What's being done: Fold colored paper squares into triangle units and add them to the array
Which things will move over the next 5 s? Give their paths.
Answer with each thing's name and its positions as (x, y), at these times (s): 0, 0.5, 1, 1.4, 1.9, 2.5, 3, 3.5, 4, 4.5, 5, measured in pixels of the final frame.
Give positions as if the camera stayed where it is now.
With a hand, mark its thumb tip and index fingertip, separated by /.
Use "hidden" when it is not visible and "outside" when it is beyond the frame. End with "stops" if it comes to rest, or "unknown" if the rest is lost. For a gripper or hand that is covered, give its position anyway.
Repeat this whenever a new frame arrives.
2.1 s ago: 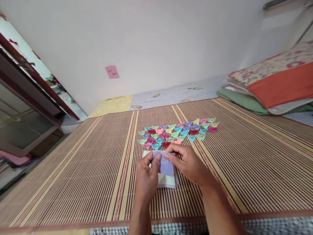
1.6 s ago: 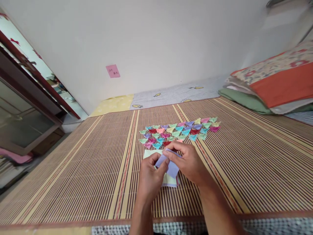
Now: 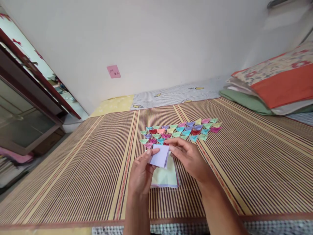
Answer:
lavender origami paper: (160, 156) (159, 161) (164, 164) (163, 165) (164, 165) (163, 165) (162, 165) (161, 163) (162, 163) (166, 164) (162, 167)
left hand: (153, 150)/(158, 150) (153, 149)/(158, 152) (157, 153)/(161, 163) (164, 158)/(162, 166) (169, 160)/(163, 171) (165, 159)/(158, 167) (164, 157)/(155, 162) (163, 156)/(153, 156) (164, 156)/(155, 150) (157, 154)/(159, 165) (164, 162)/(160, 169)
right hand: (170, 146)/(165, 145) (166, 164)/(159, 159) (168, 152)/(171, 158) (167, 153)/(170, 159) (168, 154)/(172, 161) (167, 154)/(170, 162) (167, 154)/(172, 164) (166, 153)/(171, 163) (164, 151)/(165, 159) (167, 147)/(171, 158) (159, 159)/(164, 163)

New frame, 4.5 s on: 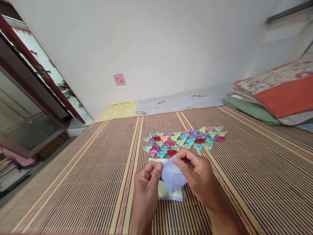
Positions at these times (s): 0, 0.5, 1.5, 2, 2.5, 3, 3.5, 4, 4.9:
lavender origami paper: (173, 174) (169, 177) (168, 176) (170, 177) (172, 177) (174, 189) (169, 180) (177, 180) (168, 161)
left hand: (163, 163)/(165, 175) (170, 172)/(166, 179) (167, 168)/(166, 174) (179, 177)/(170, 184) (171, 170)/(170, 187) (173, 178)/(168, 182) (166, 170)/(165, 175) (173, 179)/(168, 188) (173, 168)/(174, 163)
right hand: (174, 157)/(178, 169) (165, 169)/(170, 174) (175, 159)/(182, 172) (168, 165)/(172, 173) (172, 157)/(175, 167) (167, 168)/(171, 176) (167, 165)/(175, 173) (177, 156)/(182, 165) (168, 163)/(169, 166)

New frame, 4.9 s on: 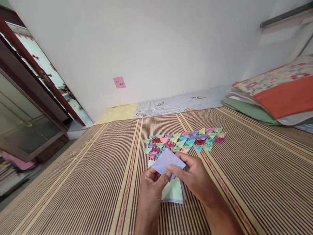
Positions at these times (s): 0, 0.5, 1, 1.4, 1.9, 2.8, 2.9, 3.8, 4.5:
lavender origami paper: (168, 163) (169, 165) (168, 162) (169, 164) (174, 160) (161, 160) stops
left hand: (172, 169)/(173, 164) (176, 174)/(170, 166) (176, 171)/(173, 166) (177, 171)/(175, 166) (169, 167)/(163, 165) (164, 167)/(159, 164) (163, 167)/(159, 164) (160, 162)/(155, 169) (158, 161)/(154, 169)

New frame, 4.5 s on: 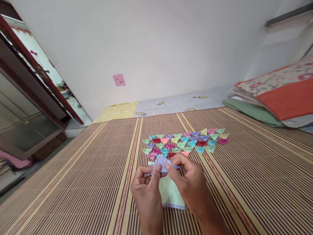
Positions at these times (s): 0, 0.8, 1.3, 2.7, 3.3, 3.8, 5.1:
lavender origami paper: (162, 164) (162, 164) (160, 165) (158, 169) (165, 169) (174, 164) (151, 165)
left hand: (159, 164)/(154, 172) (161, 164)/(154, 173) (161, 164)/(152, 159) (162, 165)/(159, 172) (167, 167)/(168, 173) (144, 165)/(147, 172) (155, 166)/(151, 169)
right hand: (167, 163)/(173, 172) (166, 161)/(170, 171) (165, 162)/(170, 172) (166, 165)/(166, 173) (170, 159)/(170, 169) (176, 155)/(178, 165) (158, 166)/(161, 177)

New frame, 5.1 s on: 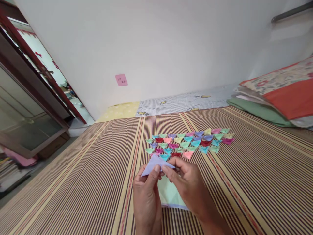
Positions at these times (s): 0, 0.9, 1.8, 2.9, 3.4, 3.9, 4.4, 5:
lavender origami paper: (156, 164) (158, 164) (170, 168) (159, 164) (164, 169) (163, 166) (166, 171) (172, 172)
left hand: (161, 165)/(156, 168) (162, 165)/(159, 166) (173, 170)/(172, 175) (164, 166)/(163, 170) (166, 170)/(163, 176) (165, 166)/(165, 163) (160, 165)/(160, 171) (163, 165)/(163, 181)
right hand: (163, 165)/(166, 176) (166, 166)/(169, 179) (173, 159)/(173, 169) (171, 164)/(174, 172) (173, 162)/(178, 173) (168, 165)/(170, 175) (170, 166)/(173, 174) (168, 170)/(171, 171)

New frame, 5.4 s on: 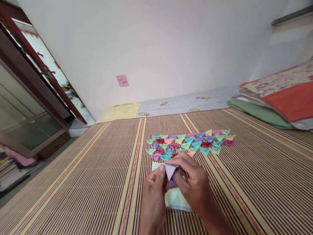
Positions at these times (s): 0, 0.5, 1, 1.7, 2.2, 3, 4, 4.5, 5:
lavender origami paper: (171, 172) (167, 175) (162, 172) (162, 175) (162, 172) (163, 170) (165, 169) (165, 173) (175, 172)
left hand: (168, 165)/(172, 176) (167, 166)/(168, 168) (161, 165)/(162, 165) (156, 166)/(154, 178) (156, 165)/(155, 177) (156, 164)/(157, 175) (166, 166)/(161, 163) (163, 167)/(161, 173) (175, 171)/(173, 177)
right hand: (173, 166)/(164, 166) (173, 167)/(159, 164) (167, 166)/(169, 175) (167, 167)/(174, 182) (166, 167)/(171, 179) (168, 166)/(176, 182) (168, 161)/(168, 168) (166, 167)/(165, 170) (174, 157)/(174, 163)

